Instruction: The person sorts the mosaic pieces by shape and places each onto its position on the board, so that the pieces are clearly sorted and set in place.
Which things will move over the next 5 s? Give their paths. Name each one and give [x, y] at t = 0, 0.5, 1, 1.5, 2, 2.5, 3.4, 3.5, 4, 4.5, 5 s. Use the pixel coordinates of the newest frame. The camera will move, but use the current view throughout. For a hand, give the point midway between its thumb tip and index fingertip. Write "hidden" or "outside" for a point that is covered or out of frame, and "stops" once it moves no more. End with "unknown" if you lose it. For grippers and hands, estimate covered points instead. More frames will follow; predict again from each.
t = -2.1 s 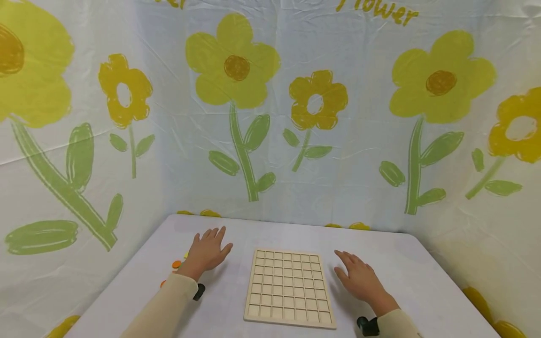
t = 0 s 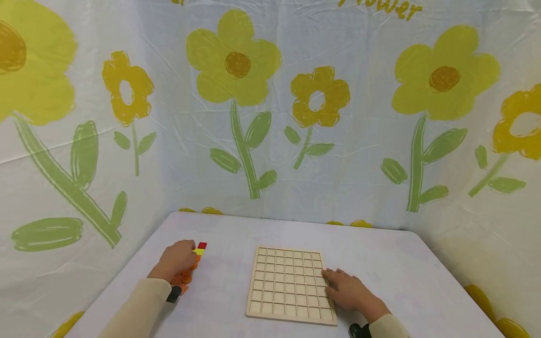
yellow square tile: hidden hidden hidden [194, 248] [205, 243] [221, 243] [242, 249] [244, 251] [254, 258] [259, 263] [262, 266]
left hand: [194, 255] [191, 255] [192, 255] [192, 254] [205, 247] [221, 248] [243, 254] [245, 255] [255, 261] [261, 264] [263, 267]

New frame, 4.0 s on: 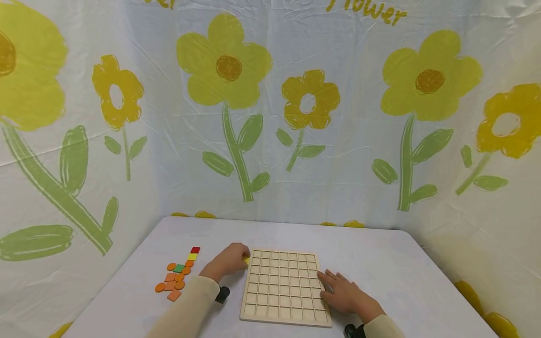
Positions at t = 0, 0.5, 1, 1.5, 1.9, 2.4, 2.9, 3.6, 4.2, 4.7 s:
yellow square tile: [248, 261] [253, 265] [256, 268] stops
left hand: [249, 263] [255, 266] [257, 269] [258, 270] [258, 271] [257, 271] [244, 263] [220, 258] [203, 257] [196, 258]

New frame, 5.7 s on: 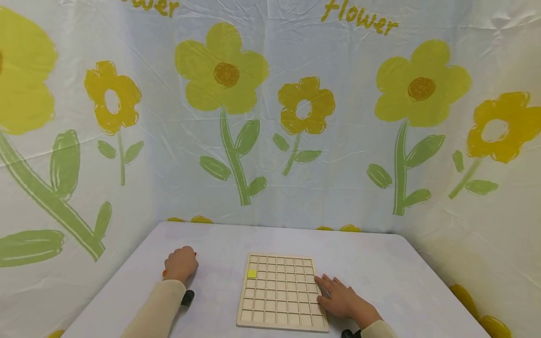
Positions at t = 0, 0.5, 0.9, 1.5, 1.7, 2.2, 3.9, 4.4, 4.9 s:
yellow square tile: hidden hidden [209, 256] [224, 260] [230, 262] [240, 266] [262, 274] stops
left hand: [190, 264] [194, 264] [205, 261] [224, 264] [230, 265] [241, 268] [263, 275] stops

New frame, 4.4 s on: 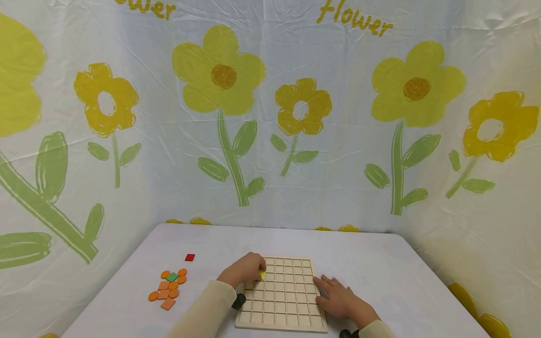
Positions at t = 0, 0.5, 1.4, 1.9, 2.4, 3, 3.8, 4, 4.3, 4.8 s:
left hand: [263, 277] [263, 278] [239, 272] [218, 267] [201, 262] [192, 258] [188, 258] [189, 259] [191, 260] [199, 259]

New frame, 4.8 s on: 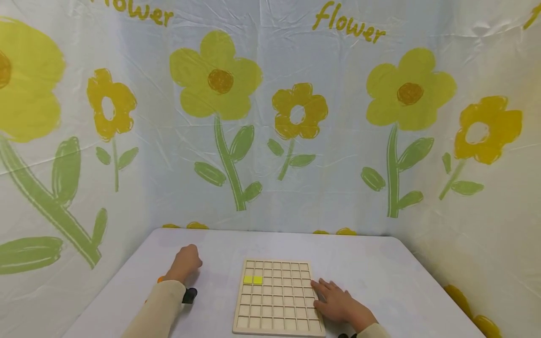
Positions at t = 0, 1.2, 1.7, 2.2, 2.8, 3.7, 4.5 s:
red square tile: hidden [234, 270] [249, 274] [263, 276] [271, 281] stops
left hand: [196, 264] [234, 273] [250, 278] [264, 279] [270, 283] [270, 286] [243, 277]

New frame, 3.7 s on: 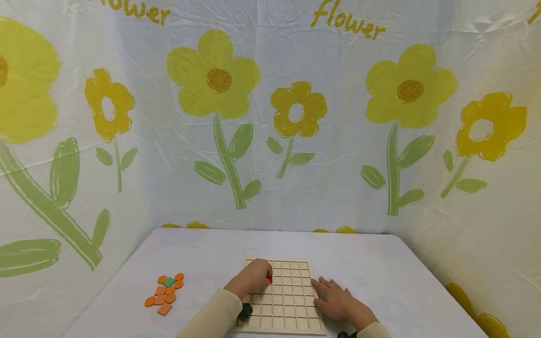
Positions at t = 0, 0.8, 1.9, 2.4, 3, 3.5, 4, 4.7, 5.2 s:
green square tile: [169, 282] [169, 282] hidden hidden hidden hidden hidden hidden [197, 269]
left hand: [269, 284] [242, 275] [187, 279] [173, 284] [168, 284] [169, 282] [171, 282] [184, 278] [199, 274]

